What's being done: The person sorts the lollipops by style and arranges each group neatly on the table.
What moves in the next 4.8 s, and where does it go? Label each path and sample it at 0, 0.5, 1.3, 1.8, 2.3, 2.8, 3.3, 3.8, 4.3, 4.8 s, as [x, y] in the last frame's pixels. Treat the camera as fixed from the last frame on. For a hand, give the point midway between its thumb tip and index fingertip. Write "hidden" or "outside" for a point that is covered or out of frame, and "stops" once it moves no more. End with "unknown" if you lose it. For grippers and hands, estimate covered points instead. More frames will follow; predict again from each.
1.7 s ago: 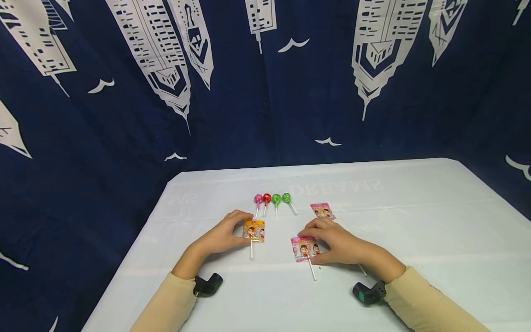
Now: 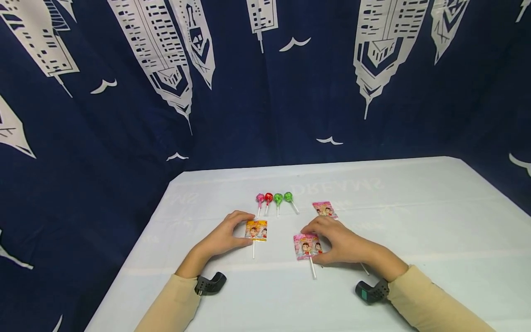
pink flat-wrapped lollipop: [308, 247] [301, 240] [282, 231] stops
right hand: [312, 247] [307, 240] [286, 230] [283, 231] [282, 230] [282, 228] [299, 215] [328, 219] [345, 236] [348, 245]

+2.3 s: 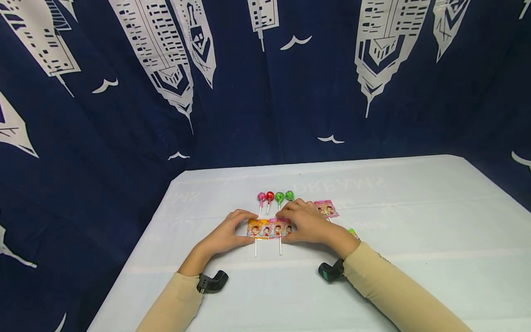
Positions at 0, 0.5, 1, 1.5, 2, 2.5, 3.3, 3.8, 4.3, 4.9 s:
green flat-wrapped lollipop: hidden hidden [348, 244] [348, 244] [348, 244] [348, 243] [347, 242] [346, 241] [343, 239] [329, 230]
right hand: [284, 229] [283, 226] [300, 214] [329, 218] [346, 235] [349, 244] [349, 245] [347, 244] [344, 241] [331, 231]

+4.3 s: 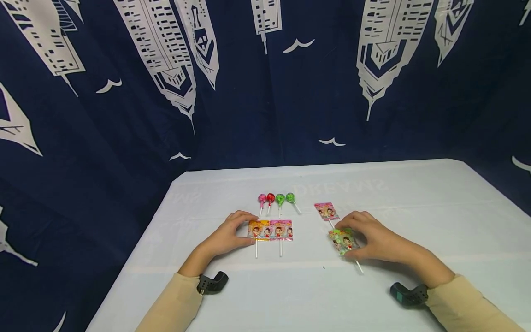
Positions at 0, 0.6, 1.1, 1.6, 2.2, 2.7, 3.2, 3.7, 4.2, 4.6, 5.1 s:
green flat-wrapped lollipop: [344, 241] [329, 232] [316, 230] [306, 231] stops
right hand: [344, 243] [332, 233] [318, 230] [308, 231] [304, 230] [304, 230] [305, 224] [320, 207] [329, 210] stops

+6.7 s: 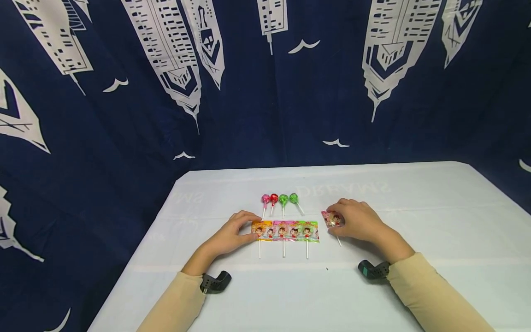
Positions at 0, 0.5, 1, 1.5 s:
pink flat-wrapped lollipop: [333, 220] [330, 228] stops
right hand: [334, 221] [331, 229] [330, 233] [328, 233]

